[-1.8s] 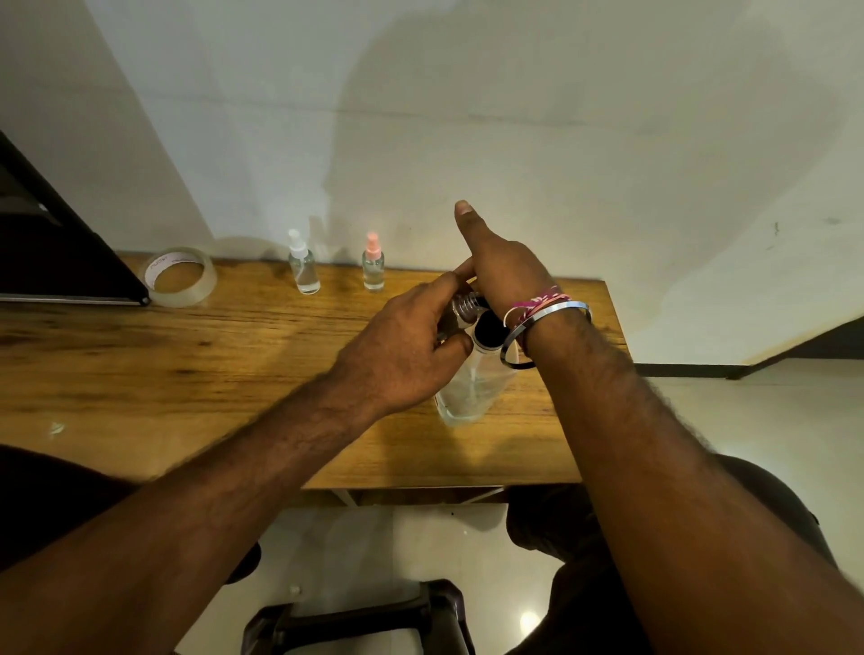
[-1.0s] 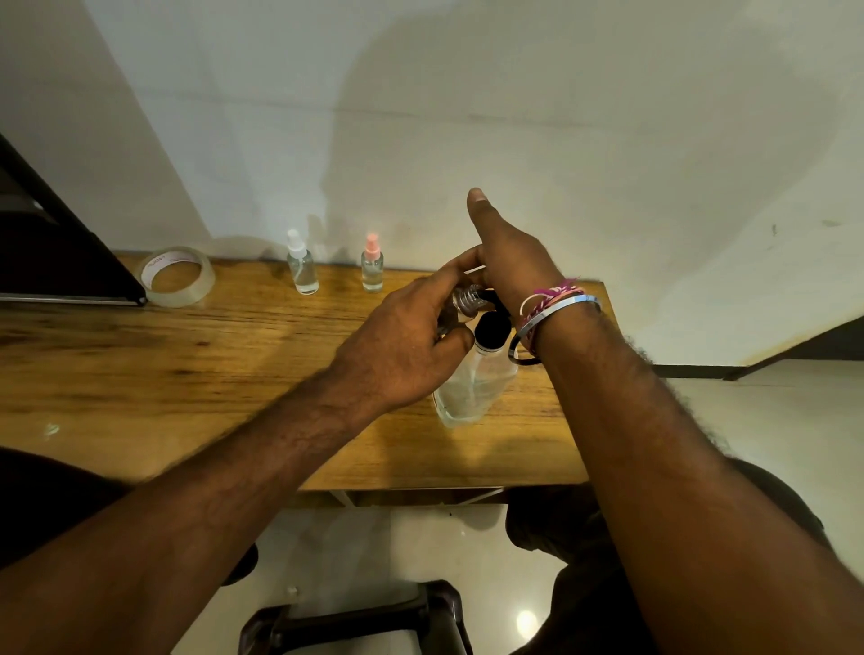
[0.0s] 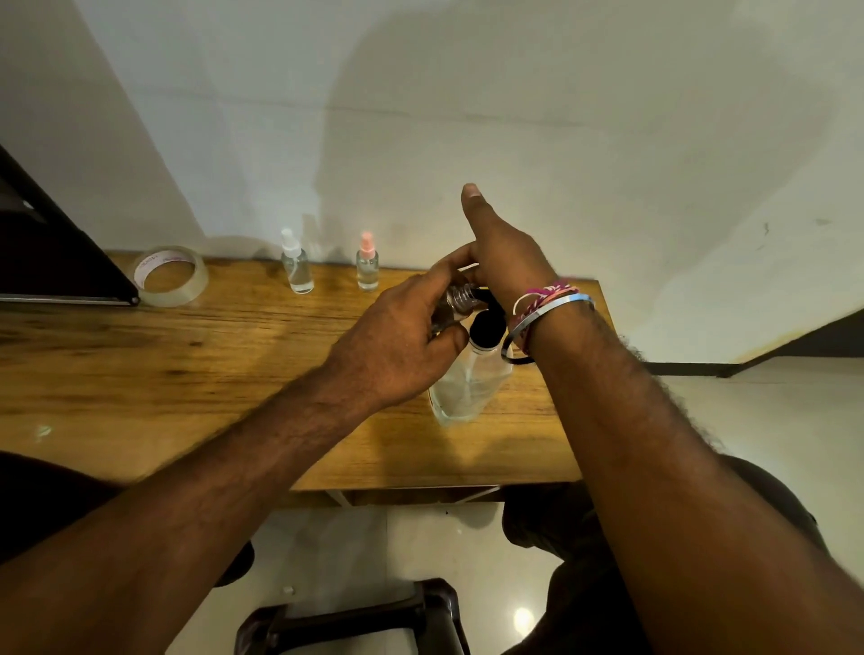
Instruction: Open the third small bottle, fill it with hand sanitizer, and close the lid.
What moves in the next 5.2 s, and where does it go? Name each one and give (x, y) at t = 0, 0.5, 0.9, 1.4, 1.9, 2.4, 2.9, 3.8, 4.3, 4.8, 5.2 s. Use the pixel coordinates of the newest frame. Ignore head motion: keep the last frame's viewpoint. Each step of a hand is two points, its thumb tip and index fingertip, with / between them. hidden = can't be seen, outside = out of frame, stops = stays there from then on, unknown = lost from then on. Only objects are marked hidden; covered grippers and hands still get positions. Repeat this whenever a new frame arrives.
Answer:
left hand: (464, 327)/(475, 249) (463, 327)/(473, 250) (466, 335)/(474, 273) (459, 329)/(475, 257) (462, 328)/(472, 245) (466, 330)/(474, 277) (465, 330)/(476, 268) (464, 334)/(473, 272) (462, 330)/(473, 261) (474, 327)/(476, 281) (475, 330)/(479, 283)

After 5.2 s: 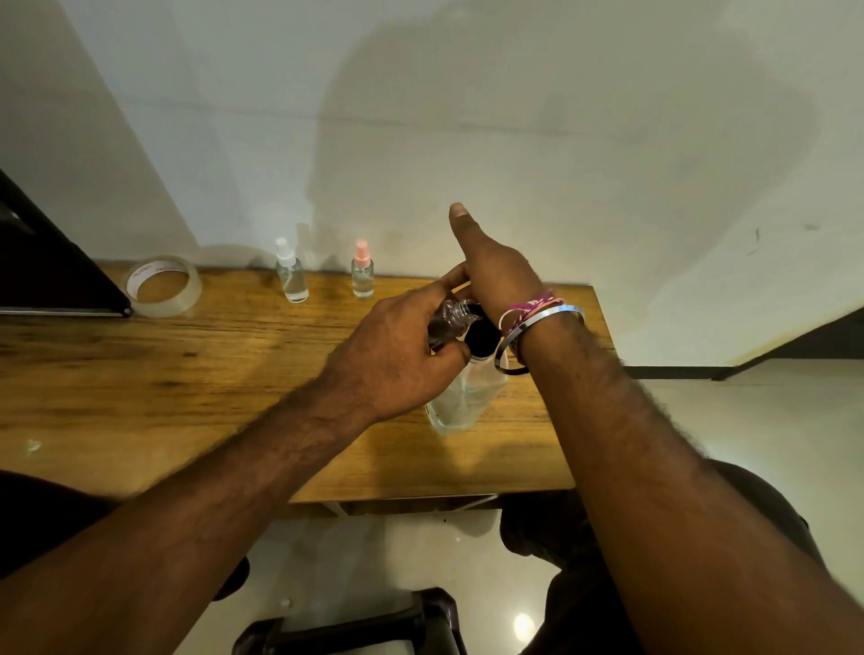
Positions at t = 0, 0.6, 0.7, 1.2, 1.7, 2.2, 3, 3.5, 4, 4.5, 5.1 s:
left hand: (470, 341)/(473, 293) (467, 341)/(473, 287) (462, 339)/(469, 297) (459, 338)/(459, 307) (464, 343)/(468, 299) (461, 336)/(464, 302) (464, 339)/(472, 280) (462, 346)/(467, 305) (471, 338)/(473, 301) (461, 341)/(468, 296) (457, 343)/(462, 306)
right hand: (457, 204)/(437, 290) (465, 201)/(438, 284) (469, 196)/(437, 280) (463, 192)/(428, 277) (459, 201)/(432, 289) (465, 189)/(427, 276) (456, 197)/(429, 284) (455, 203)/(430, 291) (466, 185)/(432, 273) (458, 208)/(437, 290) (447, 213)/(433, 290)

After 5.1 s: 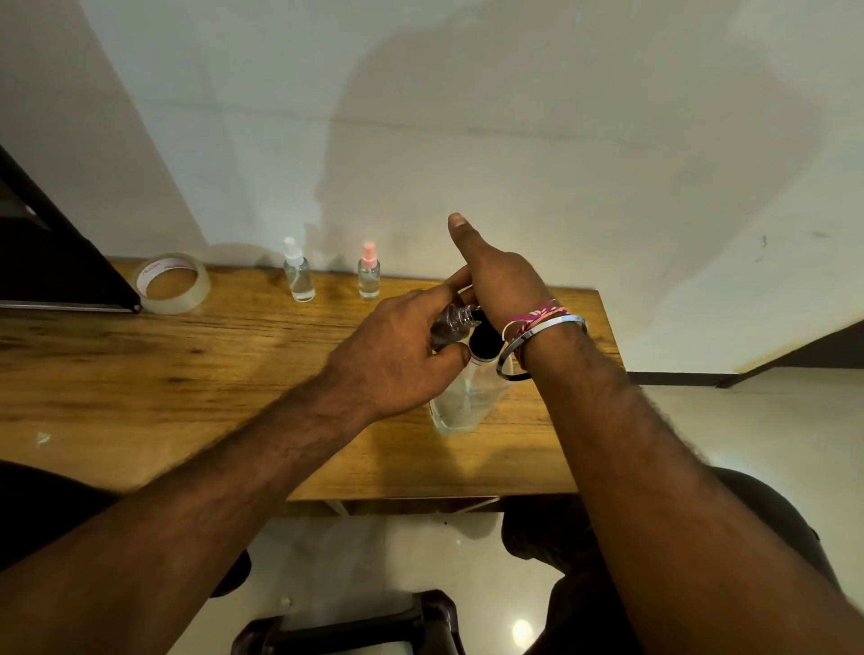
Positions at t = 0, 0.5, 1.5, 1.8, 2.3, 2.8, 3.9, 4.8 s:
left hand: (466, 343)/(471, 307) (462, 341)/(473, 299) (469, 346)/(477, 294) (466, 342)/(472, 302) (475, 340)/(482, 280) (470, 346)/(478, 304) (479, 342)/(483, 287) (475, 339)/(486, 281)
right hand: (457, 214)/(441, 290) (450, 200)/(426, 284) (452, 212)/(437, 295) (465, 197)/(434, 283) (455, 209)/(439, 288) (457, 214)/(439, 271) (459, 208)/(440, 288) (454, 204)/(435, 287)

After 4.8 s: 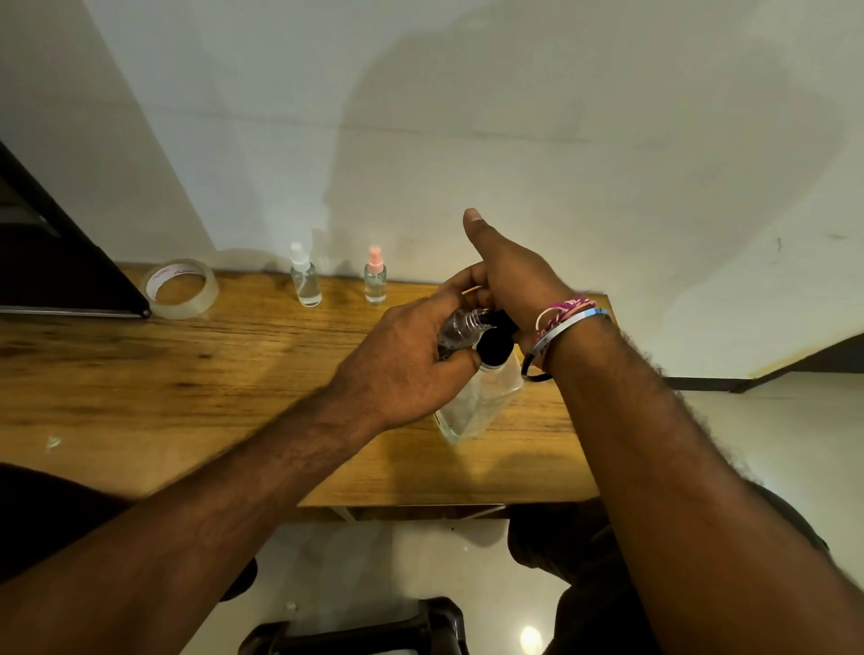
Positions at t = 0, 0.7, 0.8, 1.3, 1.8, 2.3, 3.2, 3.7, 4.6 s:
left hand: (483, 347)/(494, 289) (481, 348)/(490, 302) (475, 349)/(484, 314) (479, 351)/(486, 307) (482, 348)/(492, 300) (481, 349)/(488, 295) (484, 350)/(493, 310) (473, 350)/(489, 291) (479, 351)/(494, 310)
right hand: (462, 213)/(443, 294) (458, 219)/(445, 298) (456, 220)/(445, 299) (453, 226)/(441, 304) (447, 211)/(432, 294) (443, 225)/(442, 297) (462, 210)/(435, 292) (462, 221)/(444, 295) (464, 220)/(447, 296)

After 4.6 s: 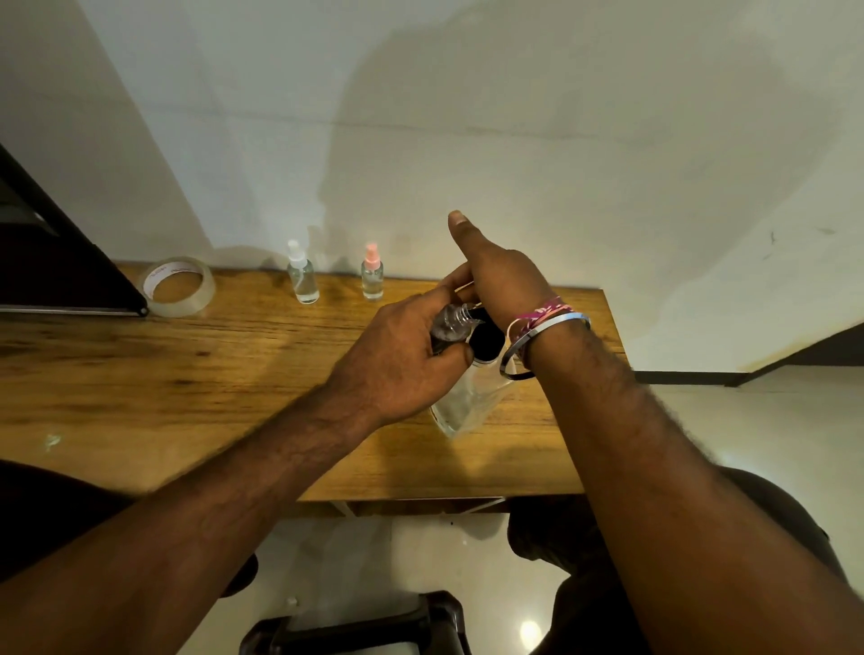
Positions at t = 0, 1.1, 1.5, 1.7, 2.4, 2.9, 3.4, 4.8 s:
left hand: (473, 343)/(487, 302) (468, 347)/(480, 305) (475, 345)/(484, 295) (474, 340)/(484, 291) (473, 345)/(476, 319) (475, 347)/(473, 326) (472, 342)/(487, 295) (473, 347)/(484, 316)

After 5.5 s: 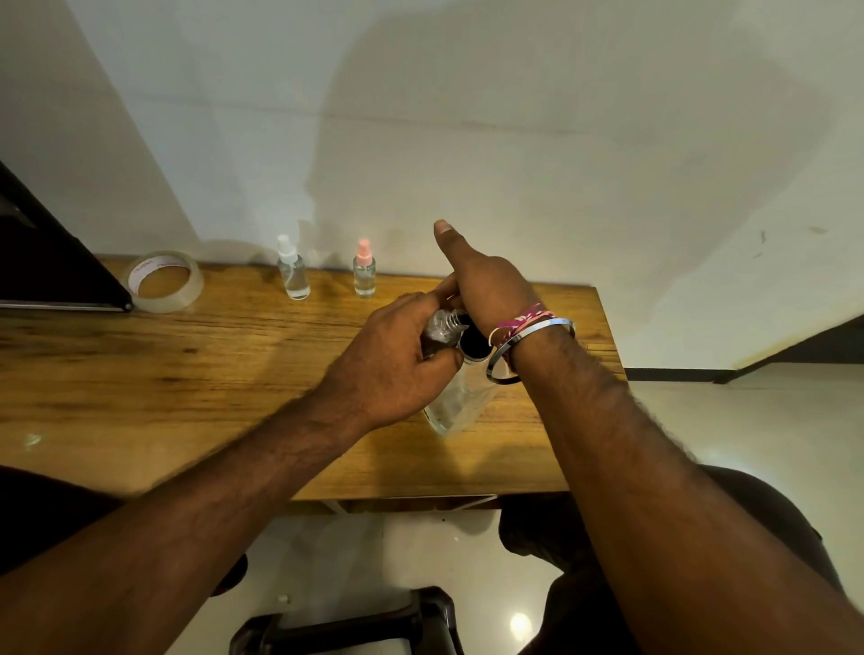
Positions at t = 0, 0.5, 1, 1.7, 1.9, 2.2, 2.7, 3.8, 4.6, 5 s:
small clear plastic bottle: (440, 331) (445, 325) (444, 328) (445, 326) (442, 326) (440, 327) (443, 331) (405, 370) (305, 423) (289, 411)
left hand: (465, 349)/(472, 323) (474, 344)/(483, 311) (469, 348)/(483, 290) (473, 344)/(481, 309) (469, 342)/(478, 311) (470, 344)/(482, 306) (458, 351)/(474, 316) (433, 377)/(425, 363) (324, 437)/(324, 409) (309, 415)/(308, 397)
right hand: (443, 224)/(428, 287) (449, 206)/(425, 290) (453, 211)/(432, 293) (454, 204)/(431, 288) (452, 201)/(428, 285) (450, 200)/(425, 288) (450, 216)/(428, 295) (518, 320)/(503, 341) (350, 422)/(353, 432) (368, 398)/(359, 380)

